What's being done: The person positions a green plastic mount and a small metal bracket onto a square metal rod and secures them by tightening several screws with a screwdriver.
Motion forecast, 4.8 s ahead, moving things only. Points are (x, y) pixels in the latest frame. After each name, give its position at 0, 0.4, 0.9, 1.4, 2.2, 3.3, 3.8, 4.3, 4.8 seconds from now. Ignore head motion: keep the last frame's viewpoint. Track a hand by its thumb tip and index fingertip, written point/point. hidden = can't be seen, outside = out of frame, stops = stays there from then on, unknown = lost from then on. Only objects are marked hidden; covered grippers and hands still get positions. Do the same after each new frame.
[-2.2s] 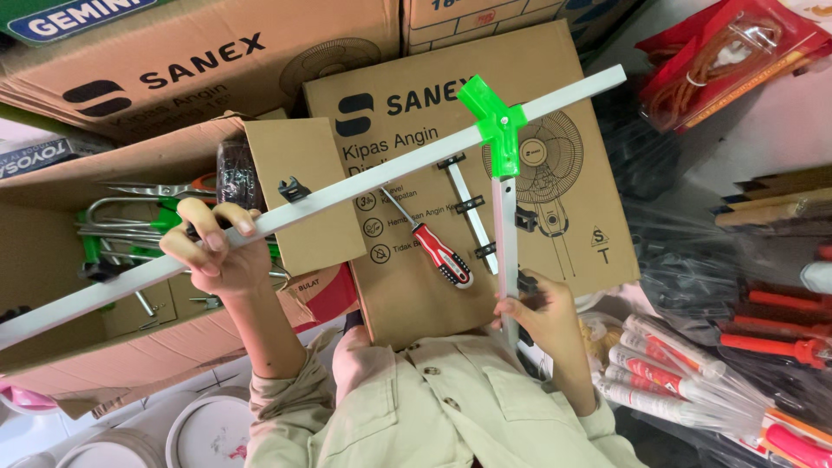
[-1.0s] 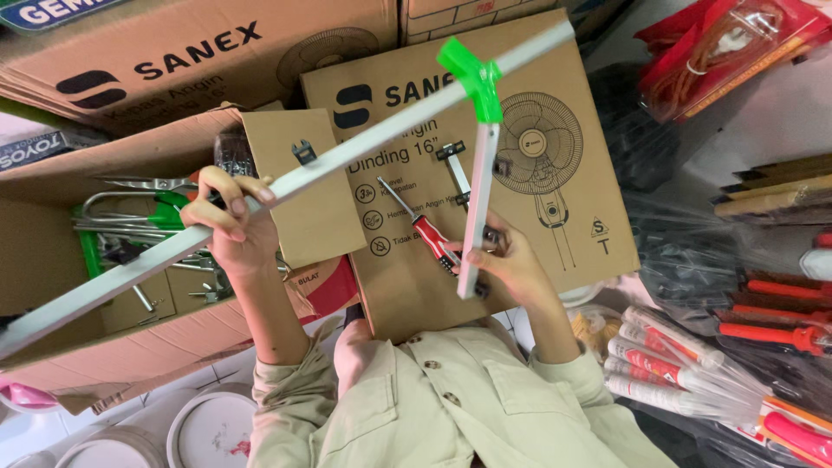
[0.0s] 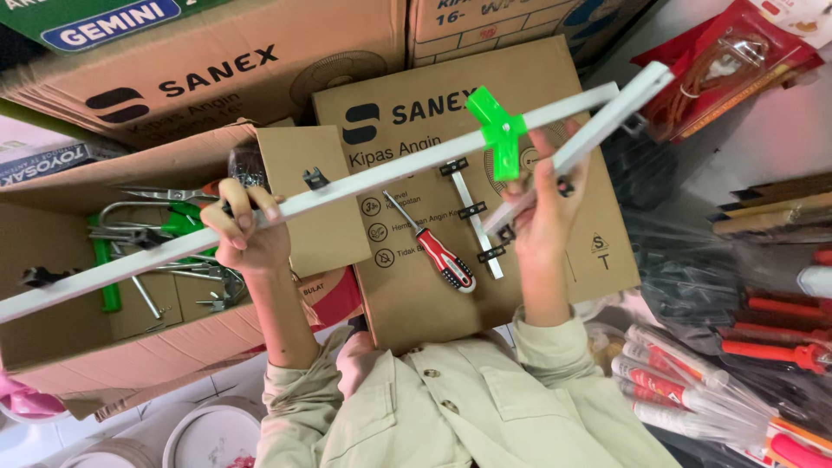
long square metal rod with green mount: (331, 192) (349, 196) (369, 194) (380, 184) (389, 172) (376, 188) (372, 185) (381, 164) (371, 185)
short metal bar with black clips: (581, 146) (614, 148) (644, 144) (613, 195) (520, 249) (530, 238) (518, 266) (554, 259) (548, 258)
left hand: (232, 225)/(241, 238) (258, 211)/(234, 190) (381, 246)/(401, 208) (522, 150)/(520, 91) (526, 137)/(518, 77) (532, 129)/(514, 78) (529, 134)/(520, 90) (519, 111)/(509, 72) (520, 115)/(504, 73)
right hand: (553, 163)/(560, 134) (542, 165)/(579, 130) (557, 166)/(602, 127) (612, 218)/(612, 178) (528, 254)/(508, 241) (538, 237)/(520, 223) (521, 248)/(509, 241) (559, 236)/(523, 229) (550, 228)/(525, 222)

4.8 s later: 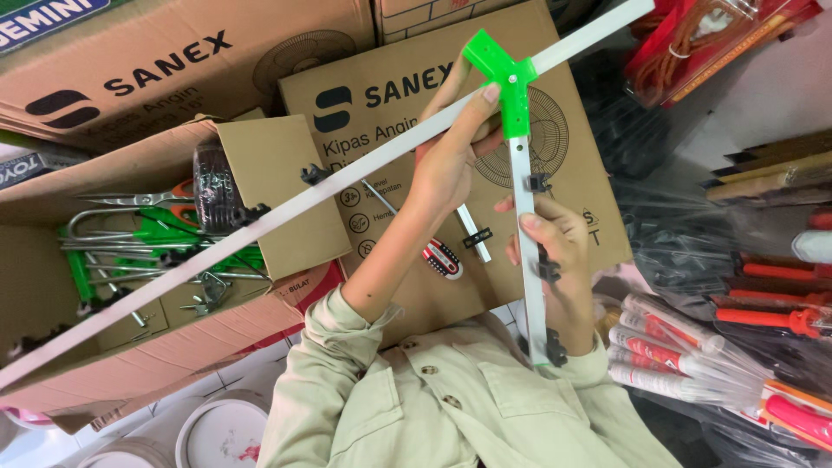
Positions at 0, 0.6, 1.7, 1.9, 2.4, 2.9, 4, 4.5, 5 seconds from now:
long square metal rod with green mount: (338, 182) (329, 183) (326, 157) (328, 158) (322, 160) (322, 178) (338, 185) (354, 186) (350, 183)
short metal bar with black clips: (530, 247) (527, 246) (482, 278) (478, 276) (486, 267) (553, 265) (508, 277) (508, 286) (503, 284)
left hand: (490, 95)/(472, 48) (489, 101)/(471, 50) (437, 97)/(421, 27) (439, 96)/(423, 28) (446, 96)/(422, 33) (458, 114)/(443, 48) (474, 114)/(458, 49) (478, 124)/(461, 53) (467, 121)/(458, 53)
right hand: (531, 216)/(506, 210) (524, 216)/(499, 211) (482, 252)/(457, 236) (476, 247)/(453, 228) (482, 233)/(456, 217) (567, 254)/(525, 248) (507, 259)/(491, 240) (510, 274)/(496, 252) (502, 268)/(487, 252)

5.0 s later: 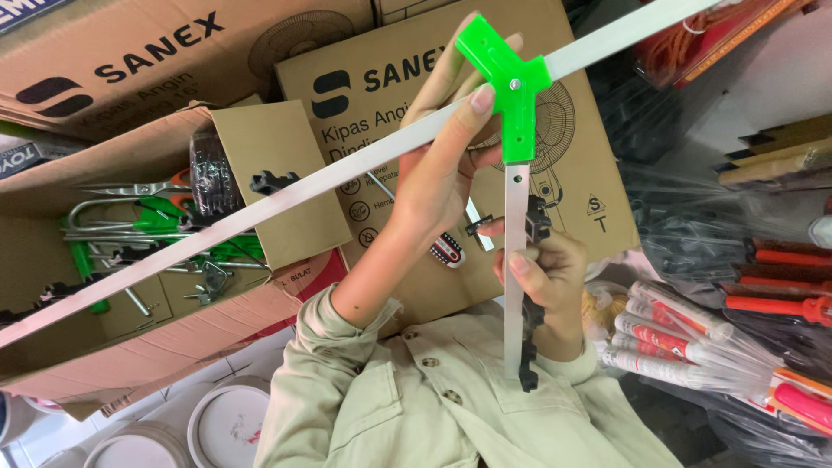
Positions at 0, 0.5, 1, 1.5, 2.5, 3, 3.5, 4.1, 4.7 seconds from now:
long square metal rod with green mount: (358, 162) (357, 162) (337, 171) (337, 174) (308, 196) (323, 187) (332, 151) (328, 156) (337, 149)
short metal bar with black clips: (515, 269) (531, 272) (527, 259) (514, 250) (538, 229) (537, 238) (528, 205) (490, 145) (490, 145)
red-handled screwdriver: (437, 239) (437, 239) (437, 239) (437, 239) (437, 239) (437, 239) (437, 239) (424, 227) (549, 230)
left hand: (484, 94)/(473, 21) (487, 98)/(465, 22) (483, 89)/(467, 18) (477, 86)/(464, 21) (466, 71)/(441, 20) (474, 86)/(450, 25) (485, 115)/(481, 50) (481, 120)/(482, 76) (479, 115)/(483, 61)
right hand: (514, 252)/(498, 236) (531, 246)/(505, 235) (527, 225)/(500, 217) (515, 225)/(494, 217) (535, 182)/(498, 182) (533, 202)/(501, 199) (510, 170)/(503, 158) (433, 250)/(447, 216) (528, 251)/(531, 225)

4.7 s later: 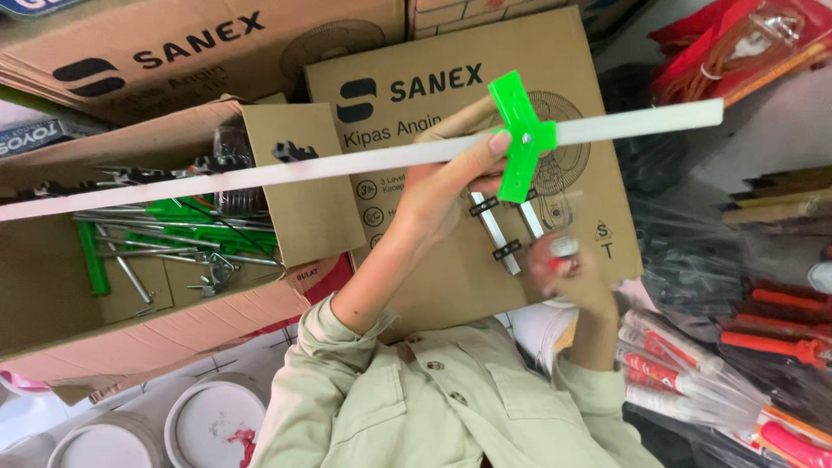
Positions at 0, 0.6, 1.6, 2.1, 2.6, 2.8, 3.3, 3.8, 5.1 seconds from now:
long square metal rod with green mount: (364, 161) (363, 176) (341, 115) (348, 125) (348, 134) (347, 135) (350, 136) (349, 134) (349, 184)
red-handled screwdriver: (559, 254) (680, 165) (530, 200) (512, 200) (512, 203) (511, 203) (511, 205) (510, 207) (522, 226)
left hand: (503, 140)/(508, 90) (490, 150)/(505, 125) (508, 94)/(494, 54) (509, 103)/(493, 68) (508, 106)/(493, 63) (508, 108)/(494, 67) (511, 108)/(496, 71) (502, 111)/(503, 61) (493, 147)/(513, 84)
right hand: (534, 273)/(537, 247) (633, 163)/(659, 133) (513, 200)/(530, 193) (503, 206)/(497, 192) (501, 208)/(497, 194) (500, 210)/(497, 196) (500, 212)/(497, 196) (506, 215)/(493, 206) (511, 231)/(513, 218)

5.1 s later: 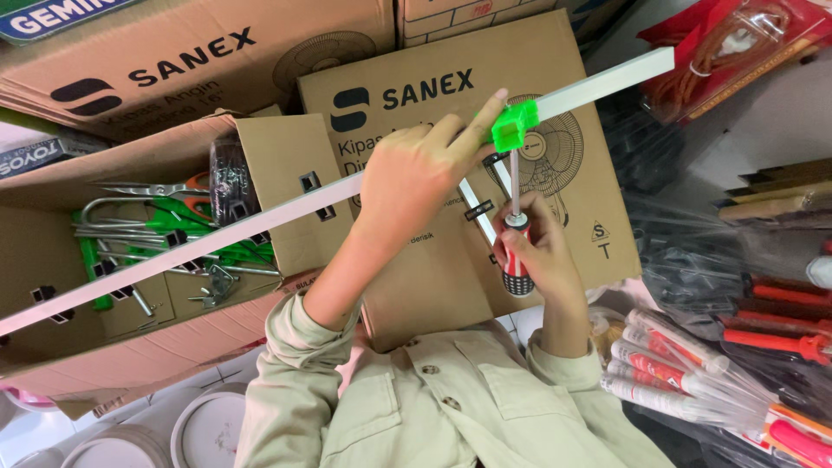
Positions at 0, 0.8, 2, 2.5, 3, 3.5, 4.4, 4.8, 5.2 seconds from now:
long square metal rod with green mount: (345, 189) (352, 202) (344, 223) (370, 192) (370, 198) (368, 212) (370, 194) (381, 192) (381, 184)
red-handled screwdriver: (516, 226) (528, 247) (502, 249) (511, 254) (511, 258) (500, 265) (489, 250) (476, 242) (470, 241)
left hand: (485, 149)/(502, 87) (476, 173)/(513, 117) (465, 201)/(514, 153) (482, 172)/(504, 109) (485, 180)/(508, 122) (461, 194)/(512, 145) (461, 180)/(506, 127) (470, 184)/(506, 127) (469, 173)/(499, 112)
right hand: (507, 231)/(509, 219) (536, 241)/(502, 228) (521, 223)/(517, 213) (527, 222)/(494, 225) (522, 213)/(490, 216) (508, 227)/(498, 213) (508, 230)/(475, 203) (473, 239)/(457, 228) (478, 215)/(464, 218)

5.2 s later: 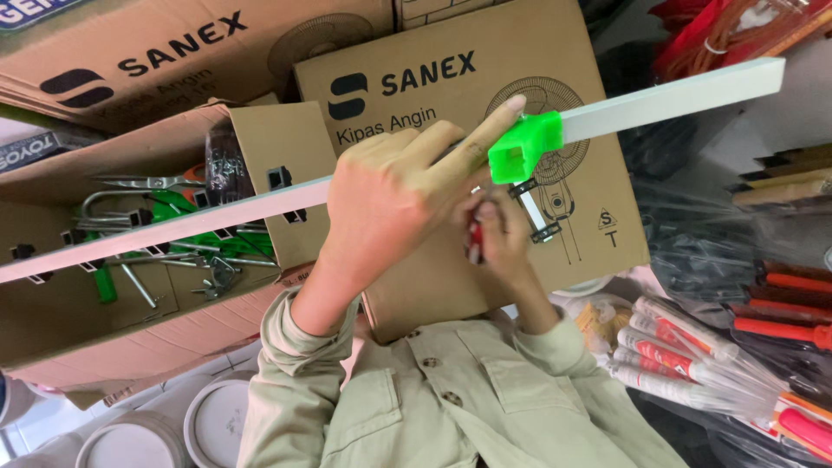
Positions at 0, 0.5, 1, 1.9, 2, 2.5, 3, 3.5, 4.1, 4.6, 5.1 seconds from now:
long square metal rod with green mount: (383, 175) (390, 170) (393, 174) (394, 180) (394, 180) (395, 177) (390, 181) (387, 197) (382, 205) (378, 205) (365, 210)
red-handled screwdriver: (477, 231) (518, 243) (513, 245) (512, 252) (512, 252) (512, 254) (514, 260) (526, 271) (508, 252) (501, 242) (489, 233)
left hand: (478, 162)/(513, 95) (482, 167)/(513, 100) (486, 170)/(515, 106) (485, 173)/(517, 114) (481, 173)/(519, 109) (484, 173)/(514, 113) (486, 172)/(517, 118) (468, 183)/(527, 137) (466, 196)/(526, 146) stops
right hand: (485, 204)/(471, 208) (523, 213)/(493, 217) (519, 220)/(491, 224) (519, 224)/(491, 237) (519, 224)/(491, 237) (519, 223)/(491, 238) (515, 229)/(498, 238) (535, 218)/(504, 229) (516, 222)/(513, 204) (512, 207)/(507, 202) (517, 222)/(520, 209)

